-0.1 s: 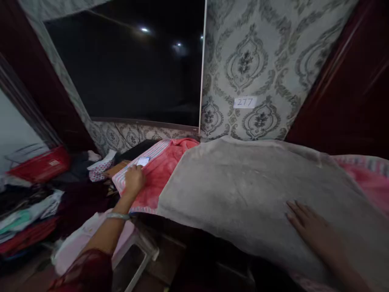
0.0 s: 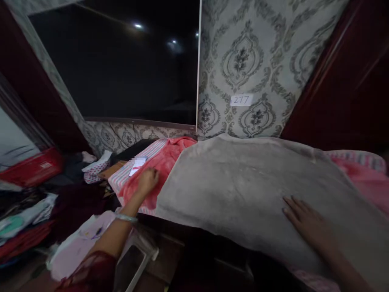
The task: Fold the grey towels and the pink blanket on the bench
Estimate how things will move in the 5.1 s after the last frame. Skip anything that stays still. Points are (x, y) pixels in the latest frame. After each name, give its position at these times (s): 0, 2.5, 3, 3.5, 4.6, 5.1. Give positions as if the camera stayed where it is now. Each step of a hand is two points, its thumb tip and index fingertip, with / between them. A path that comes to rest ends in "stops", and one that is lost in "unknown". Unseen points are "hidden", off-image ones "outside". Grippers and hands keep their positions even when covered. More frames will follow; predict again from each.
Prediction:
grey towel: (258, 193) (232, 185) (235, 186) (242, 178) (237, 179) (236, 179)
right hand: (285, 210)/(282, 199) (301, 153)/(304, 149) (298, 153)/(308, 148) (298, 153)/(301, 151) stops

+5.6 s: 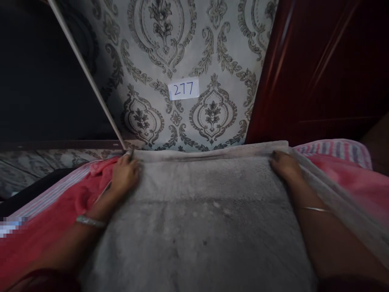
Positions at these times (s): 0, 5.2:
grey towel: (201, 217) (193, 245)
left hand: (139, 167)/(140, 162) (103, 191)/(103, 192)
right hand: (271, 157)/(273, 152) (350, 208)/(353, 211)

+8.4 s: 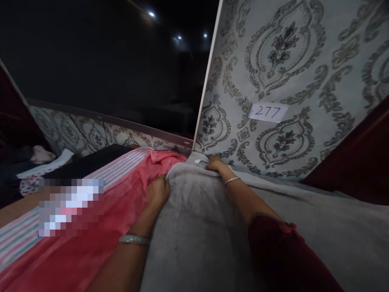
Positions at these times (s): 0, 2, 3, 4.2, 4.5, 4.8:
grey towel: (237, 234) (246, 252) (264, 271) (274, 291) (276, 291) outside
right hand: (205, 169)/(207, 159) outside outside outside outside outside

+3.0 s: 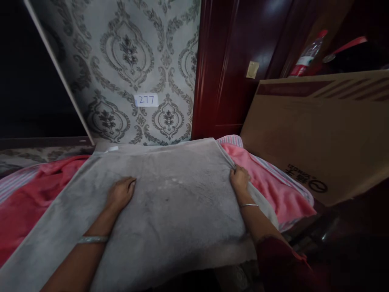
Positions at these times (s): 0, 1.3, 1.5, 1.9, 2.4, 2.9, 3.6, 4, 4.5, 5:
grey towel: (161, 201) (165, 206) (164, 206) (163, 206) (163, 206) (164, 205) (157, 210) (161, 209) (158, 209) (156, 207)
left hand: (133, 183)/(136, 179) (65, 198)/(55, 190) (69, 195)/(69, 189) (67, 195)/(66, 191) (62, 196)/(63, 192) (81, 188)/(81, 185) (123, 193)/(125, 187) (151, 197)/(155, 186) (134, 192)/(141, 185) (134, 190)/(137, 186)
right hand: (233, 170)/(235, 166) (231, 171)/(234, 164) (233, 170)/(231, 166) (231, 171)/(231, 165) (236, 169)/(235, 167) (236, 170)/(236, 166) (194, 182)/(190, 172) (174, 189)/(171, 181) (179, 185)/(177, 177) (182, 182)/(180, 175)

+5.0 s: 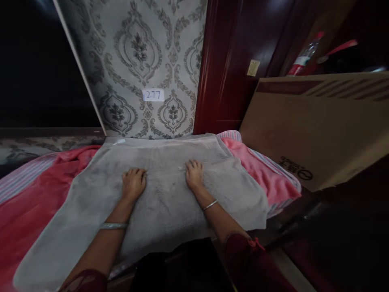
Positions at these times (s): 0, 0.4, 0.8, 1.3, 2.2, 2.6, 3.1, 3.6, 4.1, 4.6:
right hand: (187, 170)/(184, 164) (198, 169)/(199, 162) (230, 164)/(225, 161) (226, 155)/(224, 153) (232, 156)/(235, 161) (236, 160)/(237, 159) (247, 175)/(251, 175) (257, 181)/(259, 183) (238, 180)/(240, 173) (188, 202)/(186, 188)

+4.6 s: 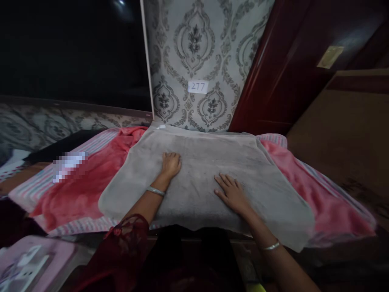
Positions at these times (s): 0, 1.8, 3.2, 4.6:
left hand: (181, 161)/(181, 158) (165, 151)/(166, 147) (182, 158)/(183, 158) (154, 156)/(156, 156)
right hand: (215, 191)/(214, 178) (214, 190)/(213, 177) (234, 166)/(229, 162) (239, 168)/(233, 163)

